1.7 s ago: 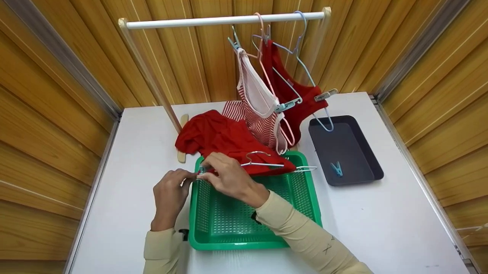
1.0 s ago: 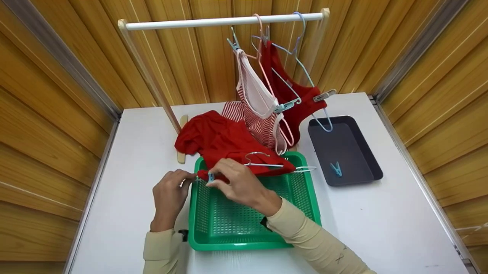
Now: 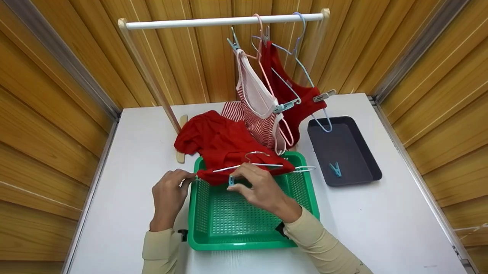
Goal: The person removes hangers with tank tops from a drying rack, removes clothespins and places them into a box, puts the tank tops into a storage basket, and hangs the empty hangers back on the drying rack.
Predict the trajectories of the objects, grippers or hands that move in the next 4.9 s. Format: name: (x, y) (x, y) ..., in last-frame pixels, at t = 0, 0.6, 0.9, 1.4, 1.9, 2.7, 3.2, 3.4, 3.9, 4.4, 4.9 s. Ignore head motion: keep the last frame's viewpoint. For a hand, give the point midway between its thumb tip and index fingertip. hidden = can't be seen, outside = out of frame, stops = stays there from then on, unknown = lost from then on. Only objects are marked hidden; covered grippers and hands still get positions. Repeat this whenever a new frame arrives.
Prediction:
blue clothespin: (232, 181) (243, 178) (252, 175) (270, 165) (284, 159) (309, 150) (321, 146) (327, 144) (335, 144) (336, 147) (333, 149)
right hand: (233, 187) (246, 183) (255, 179) (273, 169) (289, 164) (314, 154) (327, 150) (334, 148) (341, 146) (340, 148) (336, 151)

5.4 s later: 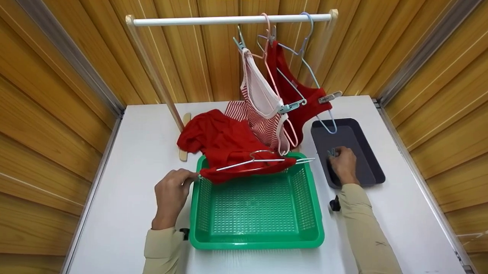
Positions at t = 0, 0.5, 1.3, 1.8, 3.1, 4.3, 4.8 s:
right hand: (338, 155) (337, 157) (318, 150) (299, 159) (282, 166) stops

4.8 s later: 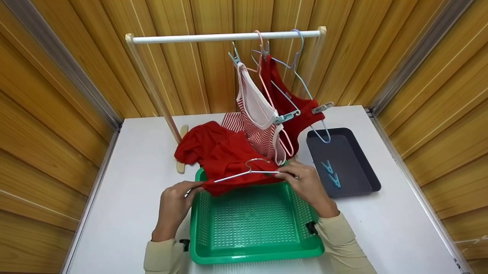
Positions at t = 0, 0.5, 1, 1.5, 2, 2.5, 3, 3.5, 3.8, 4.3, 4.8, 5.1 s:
white wire hanger: (250, 174) (254, 170) (258, 170) (260, 172) (263, 171) (266, 169) (266, 166) (265, 165) (263, 165) (258, 171) (254, 174) (252, 177)
left hand: (205, 187) (201, 185) (199, 185) (196, 187) (193, 188) (191, 187) (188, 189) (189, 189) (191, 190) (201, 189) (200, 186) (203, 184)
right hand: (281, 177) (284, 174) (289, 174) (291, 175) (293, 175) (297, 174) (299, 171) (301, 172) (301, 171) (298, 173) (295, 175) (293, 176)

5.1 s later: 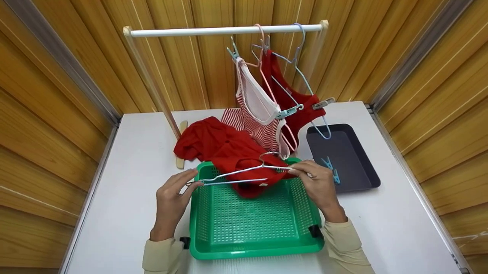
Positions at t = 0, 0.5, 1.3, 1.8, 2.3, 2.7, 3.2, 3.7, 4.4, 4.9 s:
white wire hanger: (252, 173) (250, 175) (247, 175) (242, 175) (230, 172) (215, 168) (193, 154) (182, 135) (178, 114) (177, 106)
left hand: (203, 180) (206, 185) (198, 183) (192, 184) (180, 184) (164, 186) (149, 187) (148, 177) (152, 164) (152, 158)
right hand: (293, 173) (289, 174) (290, 176) (296, 175) (303, 172) (303, 170) (301, 171) (288, 177) (264, 169) (254, 162)

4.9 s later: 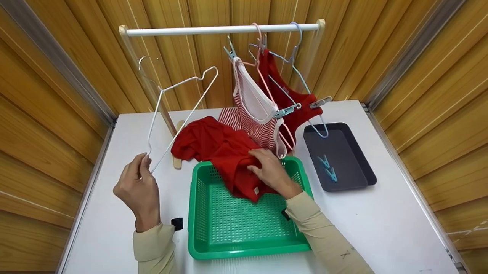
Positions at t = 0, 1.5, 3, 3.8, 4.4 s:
red tank top: (227, 155) (221, 148) (225, 163) (228, 167) (230, 182)
white wire hanger: (174, 106) (167, 96) (166, 89) (164, 78) (165, 79)
left hand: (149, 158) (144, 150) (139, 142) (139, 133) (139, 131)
right hand: (252, 162) (251, 145) (238, 157) (241, 160) (238, 167)

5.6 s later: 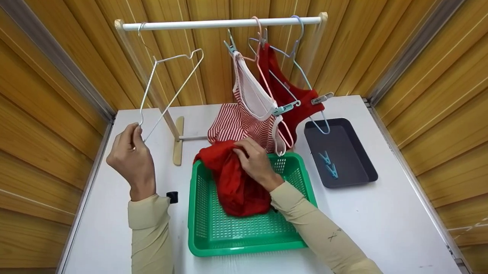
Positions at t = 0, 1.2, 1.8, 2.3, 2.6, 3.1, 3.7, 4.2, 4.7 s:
red tank top: (233, 178) (239, 180) (243, 183) (244, 185) (244, 186) (246, 188) stops
left hand: (141, 127) (143, 127) (144, 127) (146, 126) (145, 125) (139, 120) (172, 120) (179, 124) (177, 127)
right hand: (236, 150) (257, 179) (254, 203) (250, 164) (253, 161) (251, 178) (267, 182) (308, 168) (311, 178)

